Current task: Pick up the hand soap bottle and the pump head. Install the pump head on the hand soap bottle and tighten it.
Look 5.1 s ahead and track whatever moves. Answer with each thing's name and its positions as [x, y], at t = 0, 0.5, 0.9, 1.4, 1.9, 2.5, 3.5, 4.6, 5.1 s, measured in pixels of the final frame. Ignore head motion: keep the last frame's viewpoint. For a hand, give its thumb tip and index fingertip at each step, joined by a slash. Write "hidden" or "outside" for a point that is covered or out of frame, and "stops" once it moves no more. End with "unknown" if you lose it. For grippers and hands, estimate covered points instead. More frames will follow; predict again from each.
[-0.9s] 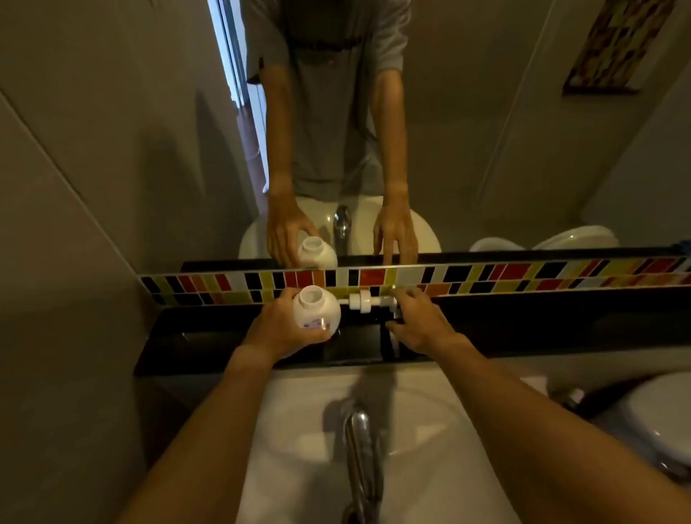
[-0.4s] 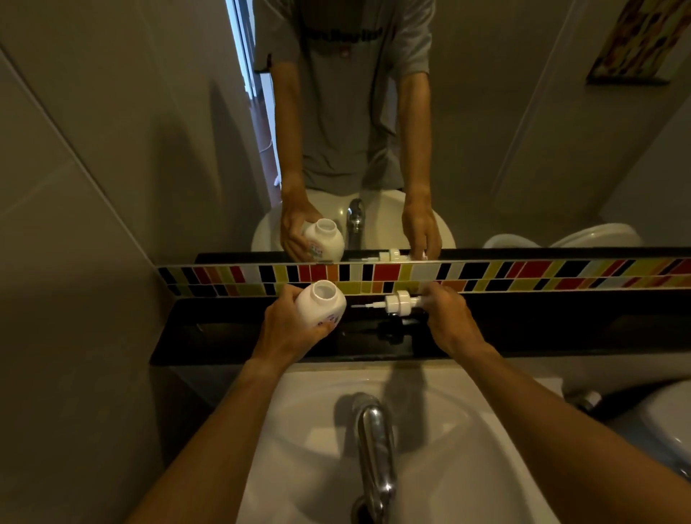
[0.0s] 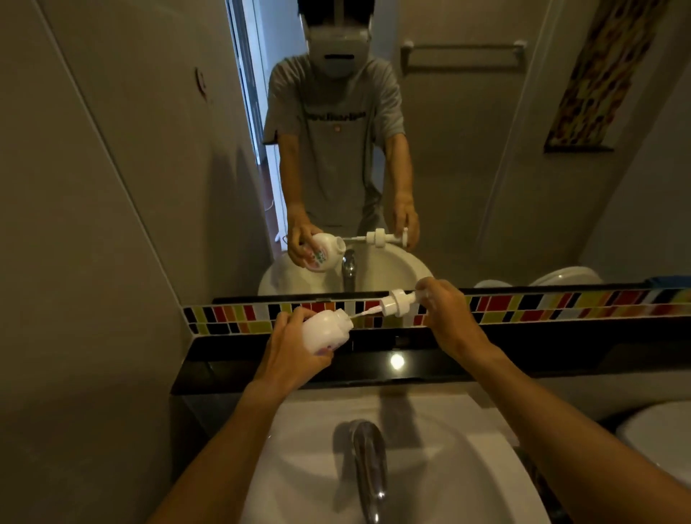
white hand soap bottle: [326, 331] [357, 315] [360, 315] [361, 326] [370, 329] [368, 319] [369, 316] [374, 323] [372, 323]
white pump head: [399, 301] [390, 294] [400, 294] [405, 298] [405, 277] [389, 257] [381, 249] [385, 256] [381, 249]
left hand: [335, 358]/[316, 316] [369, 338]/[348, 291] [378, 339]/[355, 290] [376, 351]/[361, 300] [376, 310]/[368, 297] [385, 323]/[365, 298] [386, 315]/[373, 294] [357, 292]/[372, 296] [348, 291]/[369, 294]
right hand: [417, 307]/[415, 295] [414, 300]/[397, 276] [400, 286]/[439, 257] [376, 294]/[385, 305] [383, 280]/[375, 291] [393, 266]/[374, 263] [372, 263]/[360, 268] [379, 221]/[364, 237] [388, 215]/[366, 227]

